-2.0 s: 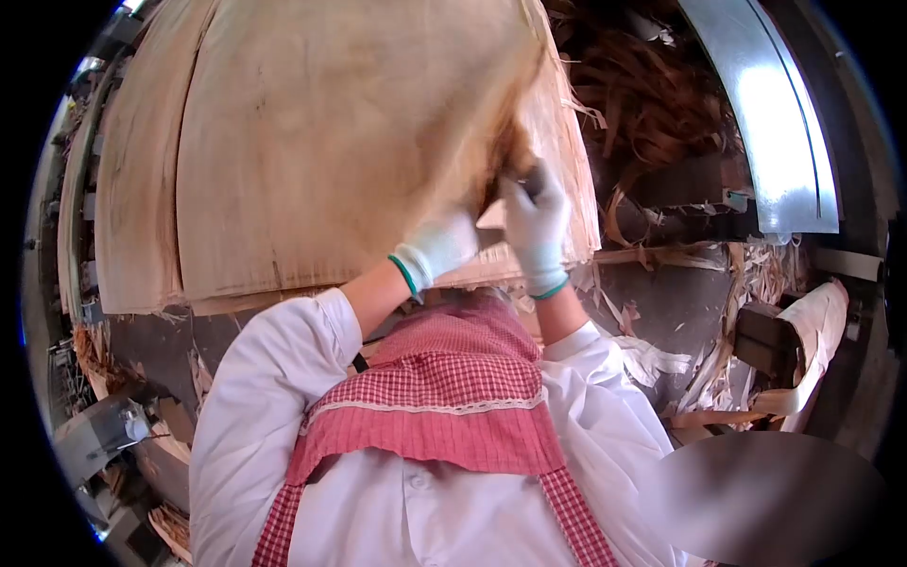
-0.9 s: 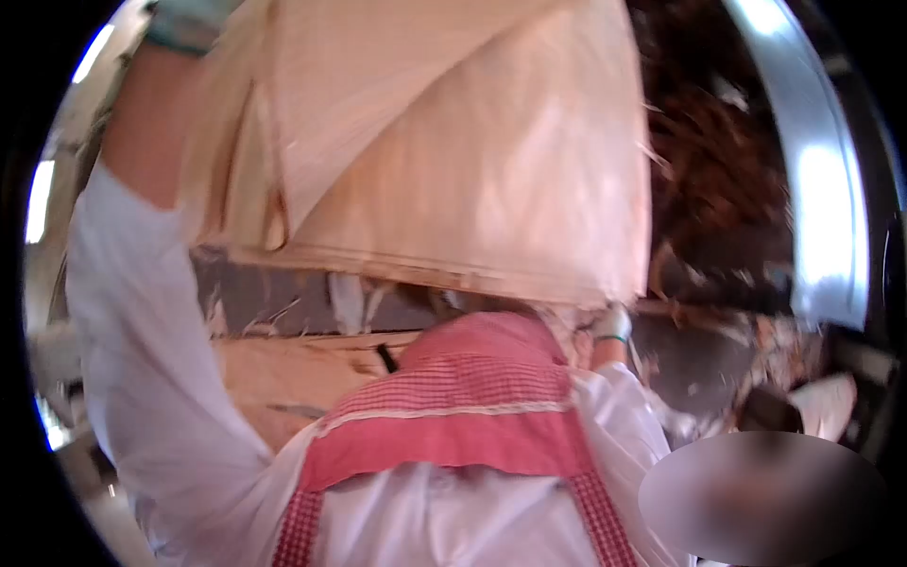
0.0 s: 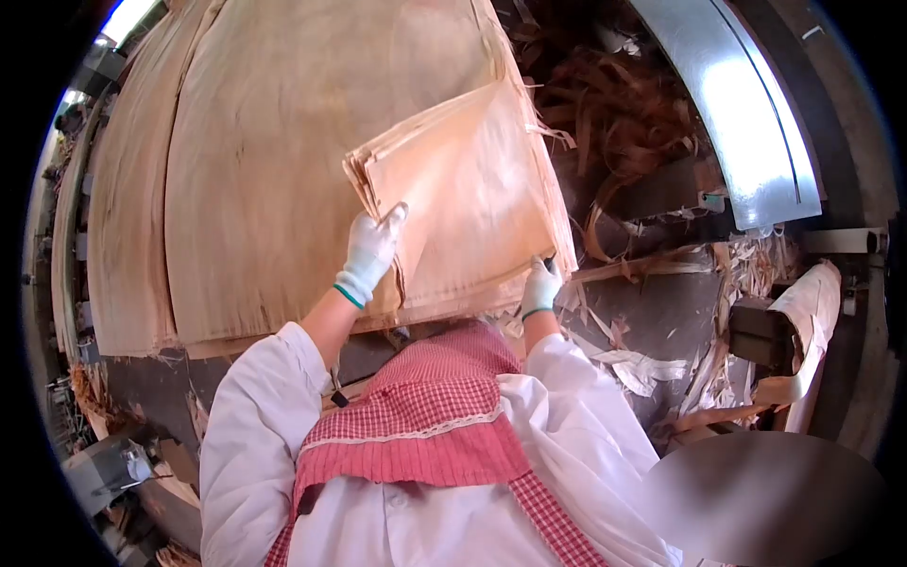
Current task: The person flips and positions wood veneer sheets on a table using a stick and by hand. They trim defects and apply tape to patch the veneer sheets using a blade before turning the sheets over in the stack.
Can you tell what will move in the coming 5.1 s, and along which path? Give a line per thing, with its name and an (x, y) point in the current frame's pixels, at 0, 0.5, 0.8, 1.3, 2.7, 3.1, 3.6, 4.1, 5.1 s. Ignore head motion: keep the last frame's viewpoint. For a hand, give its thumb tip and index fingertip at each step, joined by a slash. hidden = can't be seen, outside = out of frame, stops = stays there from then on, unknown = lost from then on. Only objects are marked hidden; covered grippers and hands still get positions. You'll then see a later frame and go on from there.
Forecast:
bundle of wood veneer sheets: (340, 156) (309, 117) (261, 101) (245, 121) (119, 244) (159, 220) (179, 195) (134, 216) (234, 129)
slim dark trimming blade: (546, 261) (379, 225) (314, 248) (395, 260) (169, 221) (254, 264) (378, 268) (161, 175) (399, 219)
left hand: (403, 208)/(404, 212) (401, 249)/(405, 241) (236, 221)/(245, 229) (229, 325)/(229, 321) (127, 356)/(128, 339) (156, 333)/(157, 327) (160, 326)/(164, 327) (164, 275)/(162, 264) (233, 273)/(224, 276)
right hand: (536, 252)/(535, 257) (384, 236)/(391, 220) (304, 257)/(307, 222) (382, 272)/(396, 267) (121, 170)/(126, 144) (234, 253)/(242, 241) (363, 279)/(380, 268) (136, 187)/(162, 180) (378, 230)/(398, 222)

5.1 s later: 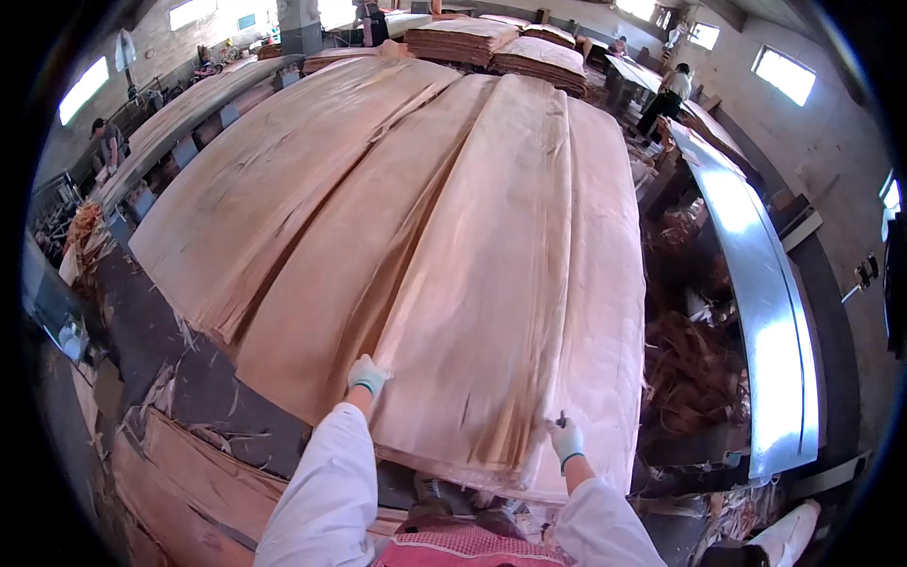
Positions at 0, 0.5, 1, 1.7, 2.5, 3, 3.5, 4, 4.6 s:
bundle of wood veneer sheets: (489, 269) (557, 296) (567, 296) (644, 341) (625, 310) (616, 257) (606, 211) (579, 186) (583, 145)
slim dark trimming blade: (561, 421) (541, 423) (565, 454) (673, 405) (720, 438) (733, 349) (711, 266) (648, 170) (579, 128)
left hand: (389, 373)/(371, 365) (539, 386)/(535, 387) (504, 397)/(475, 382) (579, 402)/(570, 397) (608, 412)/(596, 400) (644, 308)/(637, 309) (605, 271)/(604, 270) (600, 255)/(594, 260) (596, 254)/(593, 263)
right hand: (544, 422)/(555, 422) (536, 428)/(544, 424) (565, 424)/(552, 431) (666, 404)/(660, 405) (715, 438)/(709, 444) (727, 338)/(725, 345) (704, 259)/(704, 265) (646, 170)/(646, 177) (570, 118)/(569, 120)

